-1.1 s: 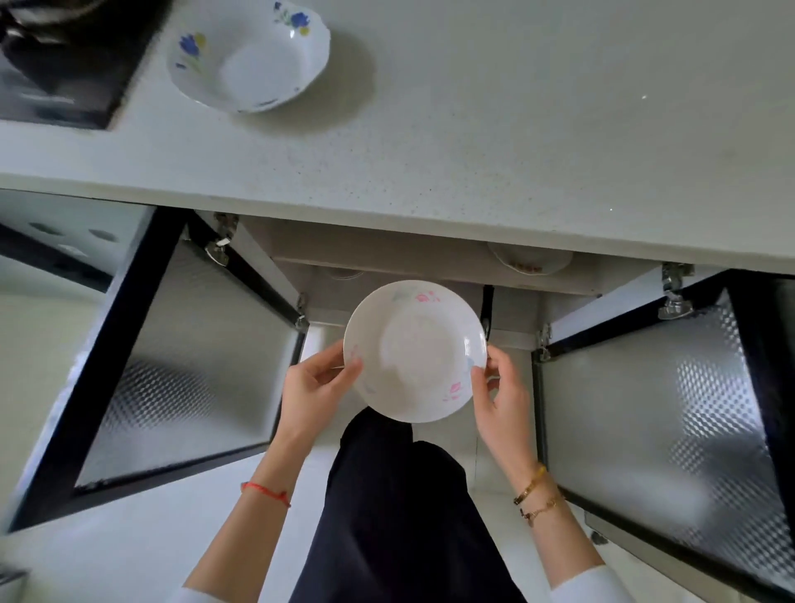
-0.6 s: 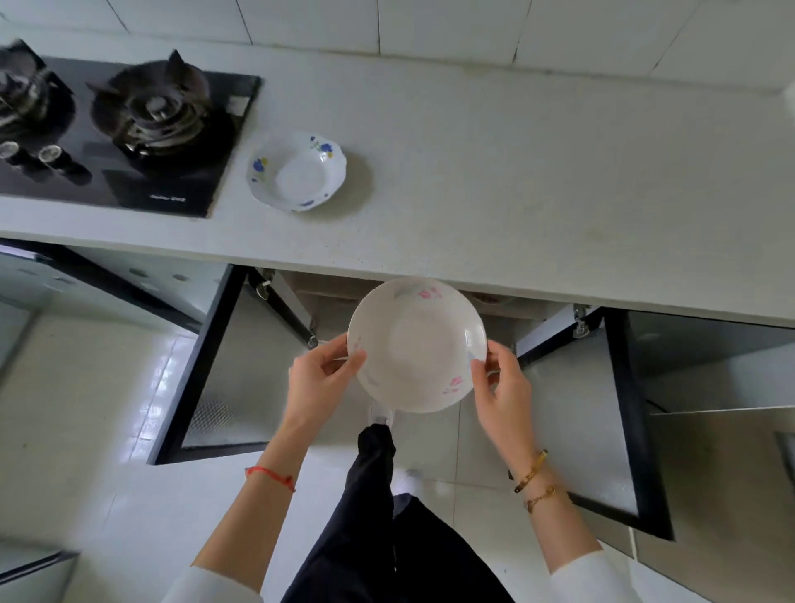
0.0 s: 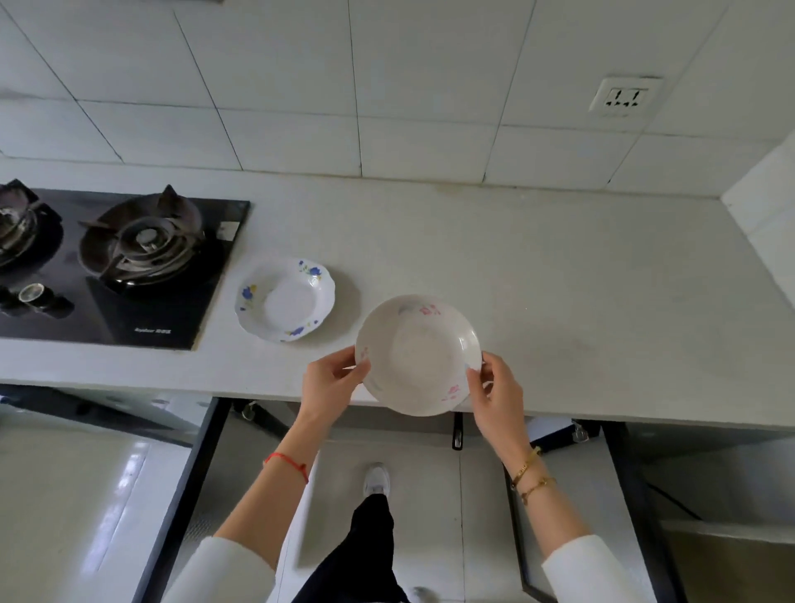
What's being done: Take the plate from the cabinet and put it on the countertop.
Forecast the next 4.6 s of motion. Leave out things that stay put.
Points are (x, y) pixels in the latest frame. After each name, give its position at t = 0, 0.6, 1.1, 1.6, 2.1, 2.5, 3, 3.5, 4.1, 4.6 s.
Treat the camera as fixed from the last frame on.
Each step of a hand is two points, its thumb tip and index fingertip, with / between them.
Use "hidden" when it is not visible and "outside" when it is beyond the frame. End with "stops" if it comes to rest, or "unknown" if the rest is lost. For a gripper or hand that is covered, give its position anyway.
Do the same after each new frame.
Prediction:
white plate with pink flowers: (419, 354) (399, 305) (393, 309) stops
left hand: (368, 363)/(375, 346) (358, 318)/(365, 302) (352, 324)/(360, 303) (352, 325)/(355, 305) (343, 288)/(332, 265) (344, 291)/(336, 261) (373, 358)/(366, 323) (417, 527)/(407, 483) (423, 481)/(416, 455) (431, 420)/(426, 403)
right hand: (470, 369)/(471, 356) (440, 317)/(442, 306) (432, 321)/(435, 310) (429, 322)/(434, 310) (429, 295)/(450, 271) (446, 306)/(469, 278) (516, 382)/(538, 347) (592, 544)/(609, 493) (533, 487)/(544, 460) (504, 423)/(515, 406)

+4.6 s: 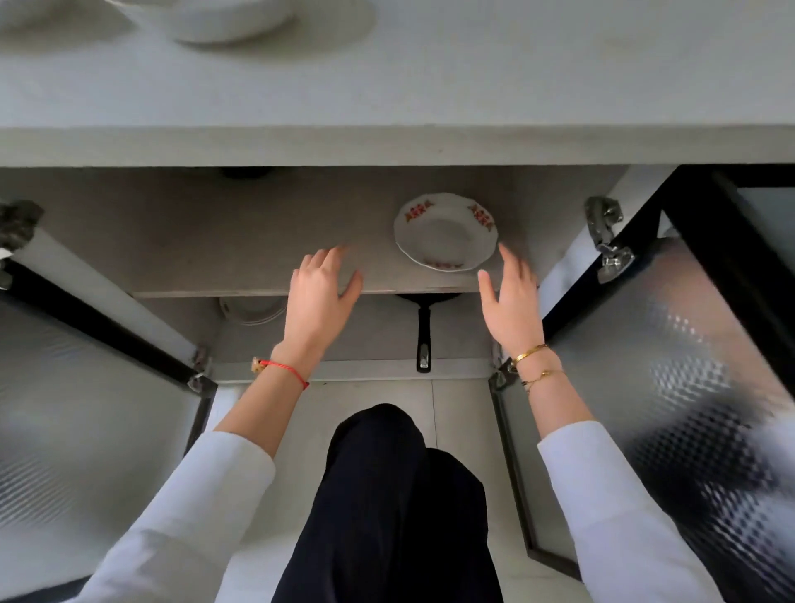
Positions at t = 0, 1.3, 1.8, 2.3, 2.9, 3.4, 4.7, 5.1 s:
white plate with red and orange pattern: (445, 233) (445, 236) (432, 275) (408, 323) (405, 320) (458, 383) outside outside
left hand: (354, 273)/(347, 251) (405, 247)/(405, 242) (390, 291)/(389, 269) (361, 343)/(351, 307) (330, 339)/(336, 300) (230, 438)/(233, 344) outside outside
right hand: (483, 272)/(501, 248) (489, 253)/(491, 238) (481, 292)/(486, 264) (459, 341)/(471, 310) (472, 346)/(485, 307) (657, 456)/(658, 339) outside outside

